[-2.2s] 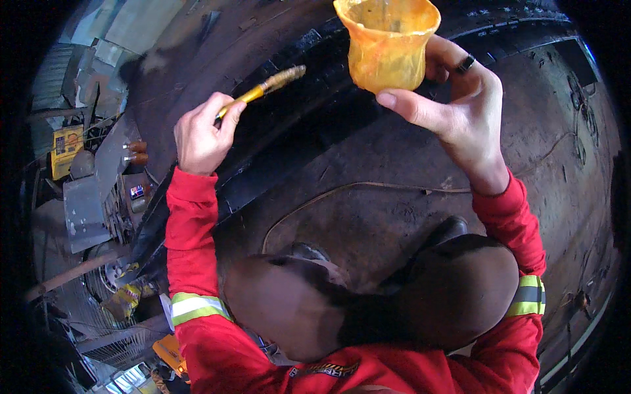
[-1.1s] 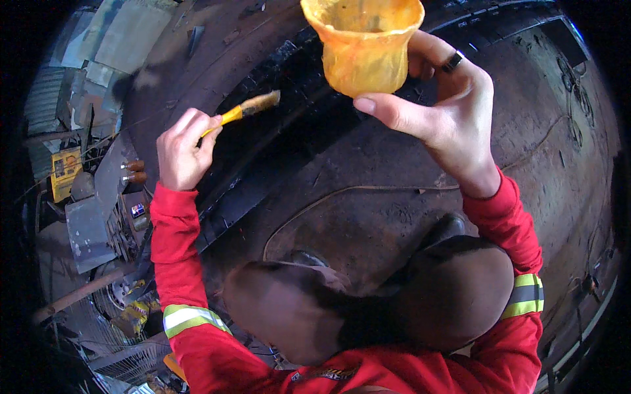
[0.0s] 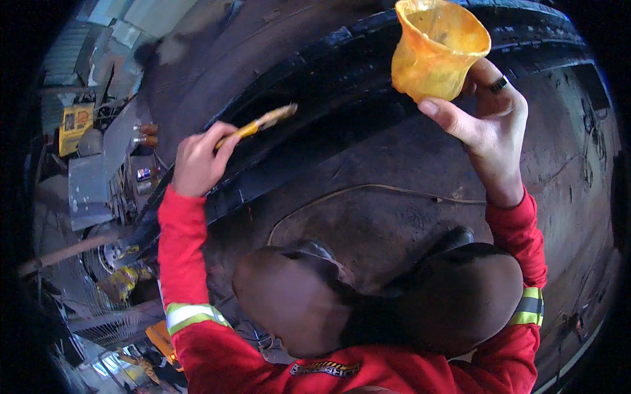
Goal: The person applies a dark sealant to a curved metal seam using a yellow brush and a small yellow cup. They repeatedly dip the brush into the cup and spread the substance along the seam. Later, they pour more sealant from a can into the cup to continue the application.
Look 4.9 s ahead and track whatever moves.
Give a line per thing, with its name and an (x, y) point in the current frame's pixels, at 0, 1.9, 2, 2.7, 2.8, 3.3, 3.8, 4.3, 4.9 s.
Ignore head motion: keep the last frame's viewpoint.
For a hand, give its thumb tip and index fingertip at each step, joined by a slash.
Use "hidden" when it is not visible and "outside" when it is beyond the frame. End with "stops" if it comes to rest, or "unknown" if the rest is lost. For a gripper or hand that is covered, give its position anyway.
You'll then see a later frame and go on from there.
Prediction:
yellow-handled paintbrush: (254, 126) (226, 125) (225, 127) (224, 173) (238, 180) (234, 158) (207, 129) (167, 182) (181, 174)
small yellow cup: (437, 51) (387, 56) (379, 58) (290, 145) (288, 153) (291, 132) (294, 127) (329, 55) (342, 44)
left hand: (235, 136)/(233, 132) (206, 140)/(201, 139) (204, 142)/(199, 139) (219, 197)/(206, 200) (223, 192)/(211, 188) (218, 178)/(208, 167) (189, 175)/(178, 168) (159, 208)/(152, 202) (171, 189)/(167, 185)
right hand: (423, 107)/(442, 54) (386, 116)/(392, 46) (384, 117)/(387, 46) (324, 158)/(282, 120) (325, 162)/(288, 123) (325, 157)/(299, 108) (322, 154)/(309, 106) (332, 96)/(342, 49) (345, 87)/(353, 38)

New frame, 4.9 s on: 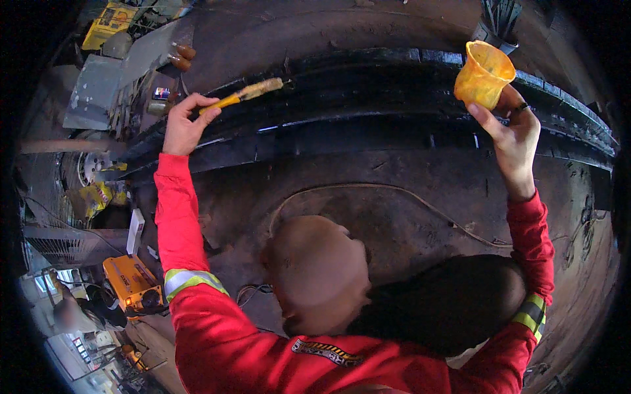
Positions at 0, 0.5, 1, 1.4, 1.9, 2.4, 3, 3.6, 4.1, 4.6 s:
yellow-handled paintbrush: (239, 98) (268, 94) (283, 85) (276, 94) (277, 87) (274, 83) (254, 102) (338, 80) (250, 107) (236, 115)
small yellow cup: (483, 77) (481, 77) (470, 78) (471, 78) (468, 80) (471, 77) (467, 77) (482, 71) (479, 75) (477, 74)
left hand: (219, 108)/(216, 102) (245, 101)/(243, 95) (260, 92)/(257, 86) (256, 98)/(251, 91) (255, 93)/(251, 86) (256, 93)/(251, 86) (236, 107)/(230, 101) (319, 83)/(313, 75) (234, 111)/(228, 106) (222, 123)/(215, 118)
right hand: (472, 107)/(488, 77) (469, 109)/(484, 78) (460, 112)/(479, 77) (459, 114)/(477, 80) (454, 114)/(474, 78) (457, 114)/(478, 77) (456, 115)/(477, 78) (466, 111)/(486, 74) (462, 115)/(483, 77) (463, 111)/(476, 81)

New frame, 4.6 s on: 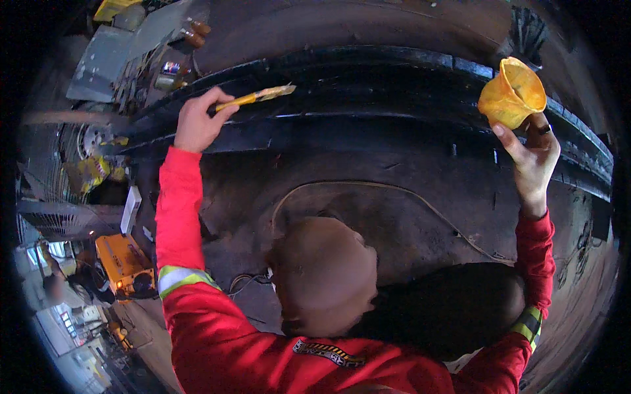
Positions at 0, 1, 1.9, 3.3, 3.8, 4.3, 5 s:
yellow-handled paintbrush: (253, 98) (252, 77) (248, 85) (254, 85) (236, 97) (286, 97) (275, 82)
small yellow cup: (511, 94) (503, 94) (500, 96) (496, 95) (495, 96) (500, 97) (507, 94)
left hand: (237, 105)/(230, 99) (226, 89)/(220, 81) (222, 94)/(215, 87) (234, 85)/(224, 80) (217, 108)/(216, 124) (266, 105)/(255, 101) (263, 105)/(259, 100)
right hand: (493, 127)/(508, 100) (487, 129)/(504, 98) (484, 130)/(501, 96) (482, 130)/(501, 96) (481, 131)/(499, 94) (481, 134)/(503, 98) (495, 135)/(519, 96)

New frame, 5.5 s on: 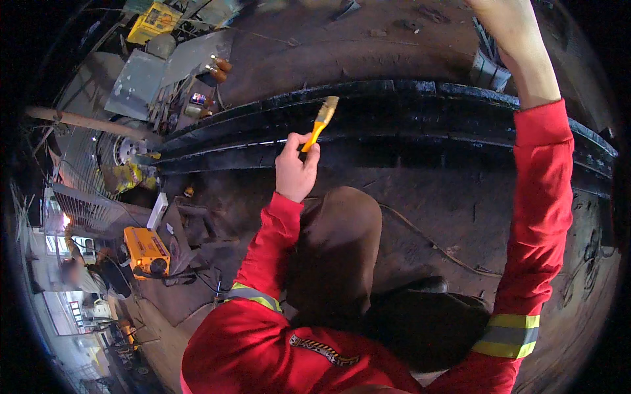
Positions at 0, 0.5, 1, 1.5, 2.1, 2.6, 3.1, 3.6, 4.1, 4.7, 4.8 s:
yellow-handled paintbrush: (320, 123) (305, 120) (302, 111) (336, 112) (394, 105) (317, 118) (229, 86) (220, 78) (113, 197) (109, 142) (116, 147)
small yellow cup: (428, 65) (445, 23) (457, 29) (463, 30) (458, 32) (442, 25) (390, 75) (432, 28) outside hidden outside
left hand: (312, 144)/(304, 139) (302, 133)/(293, 129) (303, 123)/(291, 118) (330, 127)/(323, 120) (388, 119)/(379, 112) (312, 133)/(303, 128) (207, 124)/(203, 111) (205, 122)/(213, 110) (108, 227)/(110, 216) (104, 158)/(106, 160) (113, 159)/(114, 161)
right hand: outside (450, 34)/(452, 5) (463, 42)/(464, 17) (467, 39)/(468, 16) (463, 37)/(464, 15) (441, 50)/(445, 21) (410, 90)/(392, 44) (415, 52)/(420, 25) unknown

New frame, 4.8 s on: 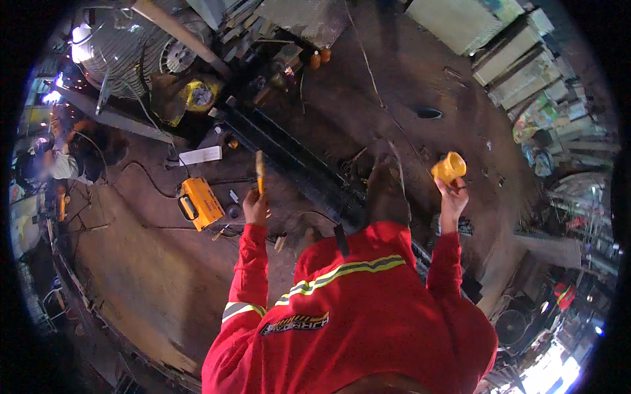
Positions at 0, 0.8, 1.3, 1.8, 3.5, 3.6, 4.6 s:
yellow-handled paintbrush: (260, 174) (288, 94) (276, 93) (262, 75) (266, 79) (264, 80) (273, 72)
small yellow cup: (449, 167) (367, 69) (319, 93) (302, 96) (319, 82) stops
sealant bottle with blue and red label: (288, 73) (288, 73) (288, 73) (288, 73) (279, 85) (277, 85) (290, 74)
left hand: (264, 194)/(262, 194) (303, 106)/(305, 103) (289, 95)/(288, 95) (271, 80)/(271, 80) (280, 77)/(276, 79) (279, 77)/(275, 79) (290, 70)/(285, 71)
right hand: (436, 177)/(447, 168) (366, 82)/(372, 76) (323, 102)/(324, 94) (308, 103)/(304, 93) (301, 78)/(298, 78) (302, 78)/(300, 79) (315, 76)/(313, 77)

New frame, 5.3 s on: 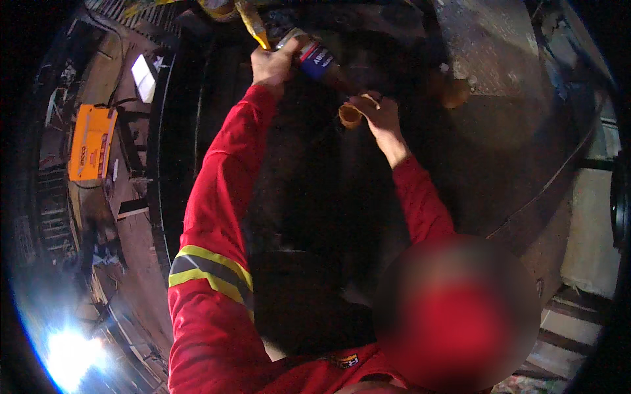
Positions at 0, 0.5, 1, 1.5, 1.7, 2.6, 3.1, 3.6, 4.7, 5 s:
yellow-handled paintbrush: (253, 25) (262, 35) (272, 39) (276, 42) (283, 45) (306, 46) (311, 51) (321, 54) stops
sealant bottle with blue and red label: (315, 59) (315, 67) (320, 74) (323, 69) (324, 68) (333, 66) (336, 67) stops
left hand: (295, 38)/(290, 42) (301, 52)/(292, 57) (309, 58)/(298, 56) (314, 58)/(301, 50) (317, 59)/(303, 48) (329, 68)/(312, 46) (334, 72)/(303, 39) (346, 80)/(318, 55) (337, 80)/(309, 46) (336, 81)/(309, 48)
right hand: (346, 96)/(348, 95) (347, 111)/(355, 107) (348, 113)/(356, 105) (354, 116)/(362, 105) (356, 116)/(363, 103) (359, 111)/(363, 100) (359, 117)/(362, 102) (362, 117)/(363, 103) (360, 108)/(363, 97) (363, 103)/(362, 93)

